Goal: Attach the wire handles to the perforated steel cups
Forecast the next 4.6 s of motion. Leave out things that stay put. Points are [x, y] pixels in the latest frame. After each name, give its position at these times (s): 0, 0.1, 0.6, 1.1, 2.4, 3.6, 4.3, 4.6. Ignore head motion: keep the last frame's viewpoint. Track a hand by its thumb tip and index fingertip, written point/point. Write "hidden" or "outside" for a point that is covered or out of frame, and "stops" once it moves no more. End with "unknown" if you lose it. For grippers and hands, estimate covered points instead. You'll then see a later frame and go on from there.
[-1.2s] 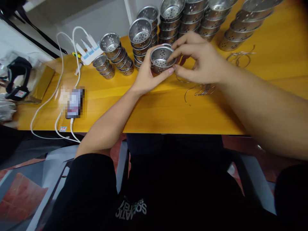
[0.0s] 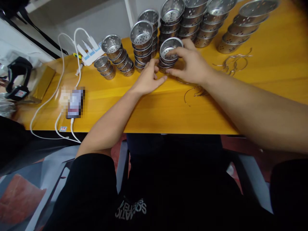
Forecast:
perforated steel cup: [171, 51] [172, 51] [171, 57] [171, 55] [174, 49] [167, 47] [169, 50] [165, 48]
left hand: [165, 78]/[162, 63] [167, 78]/[163, 62] [172, 76]/[166, 51] [171, 75]/[167, 55] [164, 77]/[162, 73] [160, 53]/[147, 74] [170, 82]/[167, 83] [168, 81]/[165, 83]
right hand: [167, 71]/[165, 54] [169, 70]/[166, 57] [171, 77]/[168, 62] [171, 71]/[168, 62] [177, 71]/[186, 44] [175, 66]/[172, 53] [171, 70]/[169, 51] [175, 72]/[183, 36]

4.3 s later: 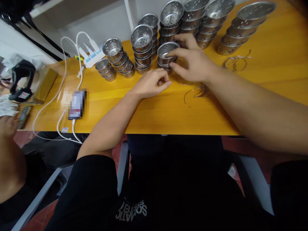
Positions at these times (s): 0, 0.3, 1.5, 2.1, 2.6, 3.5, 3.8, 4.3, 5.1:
perforated steel cup: [103, 66] [103, 66] [103, 64] [102, 64] [98, 60] [97, 61] [88, 56] [161, 64] [176, 81]
perforated steel cup: [107, 73] [107, 73] hidden hidden hidden hidden [98, 63] [121, 72] [172, 95]
left hand: [170, 83]/[167, 85] [168, 83]/[165, 84] [133, 80]/[120, 76] [108, 61]/[99, 60] [105, 57]/[95, 57] [103, 57]/[95, 59] [94, 51]/[85, 54] [172, 76]/[163, 51] [184, 96]/[180, 71]
right hand: [171, 72]/[168, 53] [175, 73]/[182, 39] [178, 70]/[178, 55] [180, 72]/[179, 59] [179, 72]/[178, 59] [183, 69]/[181, 58] [183, 68]/[180, 59] [187, 67]/[186, 63] [201, 82]/[200, 78]

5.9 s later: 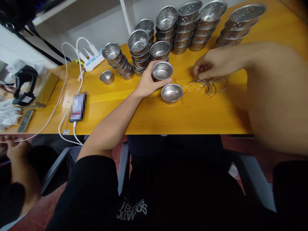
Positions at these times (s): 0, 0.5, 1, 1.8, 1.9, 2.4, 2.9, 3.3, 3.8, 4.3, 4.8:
curved wire handle: hidden hidden [194, 55] [180, 56] [179, 58] [183, 54] [190, 56] [174, 63] [172, 64] [169, 66] [169, 69]
left hand: [170, 82]/[163, 61] [170, 82]/[163, 63] [167, 80]/[160, 57] [172, 85]/[168, 60] [173, 87]/[170, 64] [172, 85]/[168, 61] [169, 78]/[162, 51] [172, 82]/[166, 54] [173, 84]/[166, 54] [171, 80]/[168, 61] [172, 83]/[168, 59]
right hand: [197, 80]/[195, 77] [195, 75]/[190, 71] [184, 53]/[183, 51] [178, 48]/[182, 48] [178, 47]/[183, 47] [181, 43]/[184, 46] [181, 45]/[179, 48] [168, 62]/[170, 63] [169, 64]/[169, 64] [170, 67]/[168, 67] [169, 74]/[173, 68]

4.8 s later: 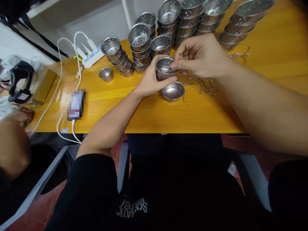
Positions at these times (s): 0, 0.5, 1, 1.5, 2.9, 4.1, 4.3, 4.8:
perforated steel cup: [166, 67] [166, 67] [166, 67] [161, 63] [179, 25] [162, 39] stops
perforated steel cup: [173, 92] [173, 92] [173, 92] [173, 92] [173, 92] [173, 92] [173, 92] [167, 71]
curved wire handle: [171, 66] [170, 66] [170, 66] [171, 59] hidden hidden hidden hidden
left hand: [174, 81]/[169, 55] [173, 80]/[169, 53] [172, 80]/[169, 54] [169, 75]/[162, 47] [169, 71]/[164, 57] [170, 76]/[167, 72] [172, 92]/[175, 73] [170, 83]/[168, 63]
right hand: [171, 71]/[175, 65] [169, 73]/[176, 65] [169, 73]/[174, 65] [173, 67]/[170, 59] [184, 40]/[185, 34] [171, 47]/[172, 36] [183, 53]/[180, 52] [204, 79]/[205, 74]

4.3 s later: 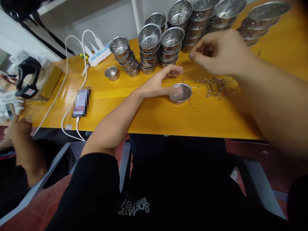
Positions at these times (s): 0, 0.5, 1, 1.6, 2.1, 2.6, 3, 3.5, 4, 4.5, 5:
perforated steel cup: [180, 94] [174, 72] [172, 68] [170, 67] [169, 68] [170, 68] [172, 68] [175, 69] stops
curved wire handle: hidden hidden hidden [195, 75] [200, 61] [196, 60] [183, 63] stops
left hand: [179, 94]/[182, 75] [177, 85]/[175, 64] [178, 79]/[173, 57] [181, 80]/[174, 55] [181, 79]/[175, 56] [176, 77]/[172, 49] [179, 82]/[173, 50] [182, 83]/[176, 51] stops
right hand: [191, 55]/[188, 53] [210, 82]/[211, 77] [203, 88]/[206, 79] [198, 80]/[195, 74] [193, 57]/[191, 58] [188, 53]/[190, 56] [179, 62]/[180, 63] stops

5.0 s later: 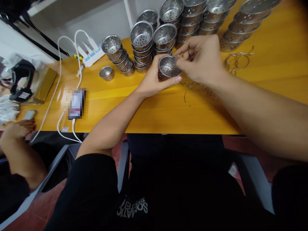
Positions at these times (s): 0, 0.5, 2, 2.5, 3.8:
perforated steel cup: [165, 37] [165, 37] [165, 37] [165, 37] [167, 26]
perforated steel cup: [169, 67] [164, 66] [167, 67] [166, 66] [164, 43]
curved wire handle: [175, 61] [169, 66] [171, 69] [170, 68] hidden
left hand: [176, 81]/[170, 50] [170, 74]/[168, 56] [175, 77]/[171, 56] [172, 75]/[168, 54] [170, 80]/[170, 67]
right hand: [171, 61]/[172, 60] [174, 67]/[169, 62] [173, 72]/[172, 63] [176, 72]/[168, 71] [168, 40]/[169, 32]

